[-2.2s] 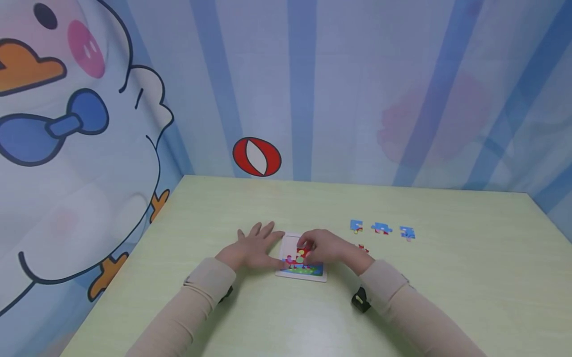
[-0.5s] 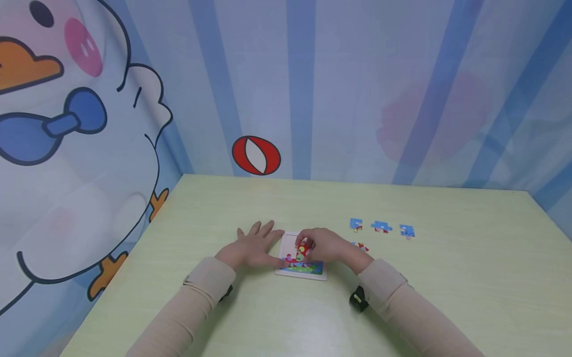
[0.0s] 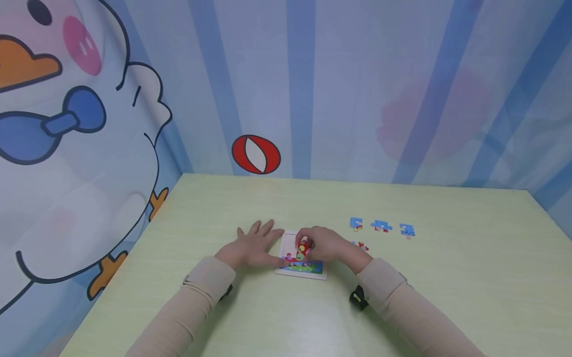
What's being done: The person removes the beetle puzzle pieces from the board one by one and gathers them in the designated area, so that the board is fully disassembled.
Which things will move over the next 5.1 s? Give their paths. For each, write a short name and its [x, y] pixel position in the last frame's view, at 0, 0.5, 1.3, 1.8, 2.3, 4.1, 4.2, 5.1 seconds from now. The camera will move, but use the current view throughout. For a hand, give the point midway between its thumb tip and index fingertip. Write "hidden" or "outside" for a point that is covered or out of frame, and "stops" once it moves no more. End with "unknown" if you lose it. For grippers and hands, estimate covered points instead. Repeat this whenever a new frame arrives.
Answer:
red and yellow puzzle piece: [304, 249] [304, 249] [307, 250] [329, 246] [357, 246] [383, 248] stops
right hand: [298, 248] [300, 246] [303, 240] [325, 237] [349, 237] [372, 238] [372, 238] [369, 230]

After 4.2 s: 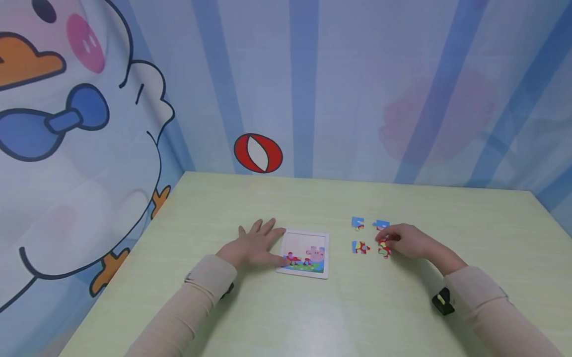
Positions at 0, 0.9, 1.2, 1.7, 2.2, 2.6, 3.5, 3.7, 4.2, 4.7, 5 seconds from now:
right hand: [374, 238] [371, 230] [360, 227] [334, 227] [315, 235] [309, 243] [310, 248] stops

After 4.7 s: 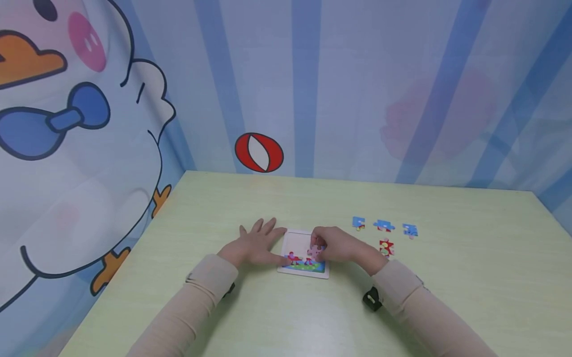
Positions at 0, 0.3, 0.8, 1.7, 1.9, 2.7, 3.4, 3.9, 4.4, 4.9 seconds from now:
pink puzzle piece: [316, 250] [315, 252] [316, 252] [372, 243] [386, 243] [413, 247] [413, 249] stops
right hand: [311, 247] [311, 247] [312, 247] [363, 239] [377, 238] [401, 240] [403, 243] [402, 239] [388, 231] [361, 230]

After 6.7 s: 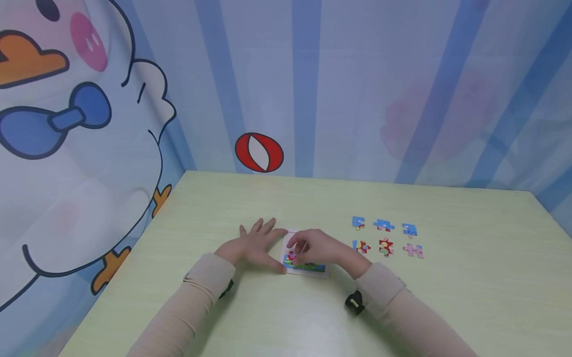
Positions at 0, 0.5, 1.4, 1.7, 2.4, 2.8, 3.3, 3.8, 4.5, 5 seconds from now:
blue, green and magenta corner puzzle piece: [290, 260] [290, 260] [290, 259] [290, 259] [290, 259] [290, 259] [290, 258] [296, 254] [331, 259] [351, 270]
right hand: [291, 249] [289, 252] [289, 254] [290, 255] [291, 254] [291, 252] [292, 248] [297, 244] [330, 250] [347, 258]

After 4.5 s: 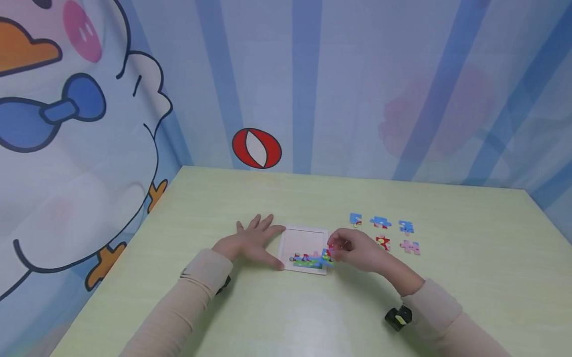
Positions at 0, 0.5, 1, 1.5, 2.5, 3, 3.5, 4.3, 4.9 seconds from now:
blue, green and magenta corner puzzle piece: [328, 255] [348, 266] [354, 269] [357, 269] stops
right hand: [327, 246] [344, 254] [350, 257] [353, 258] [342, 247] [316, 244] [300, 245] [296, 252] [296, 254]

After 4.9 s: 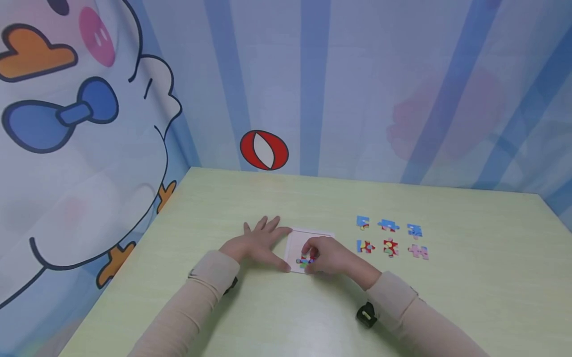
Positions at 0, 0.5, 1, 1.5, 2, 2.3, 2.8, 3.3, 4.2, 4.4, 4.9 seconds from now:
green and blue edge puzzle piece: [306, 262] [306, 261] [305, 260] [305, 262] [305, 262] [307, 261] [324, 262] [357, 263] [386, 273] [389, 273] [392, 277]
right hand: [303, 257] [302, 257] [302, 256] [303, 253] [303, 250] [305, 248] [325, 249] [350, 252] [377, 260] [379, 261] [383, 265]

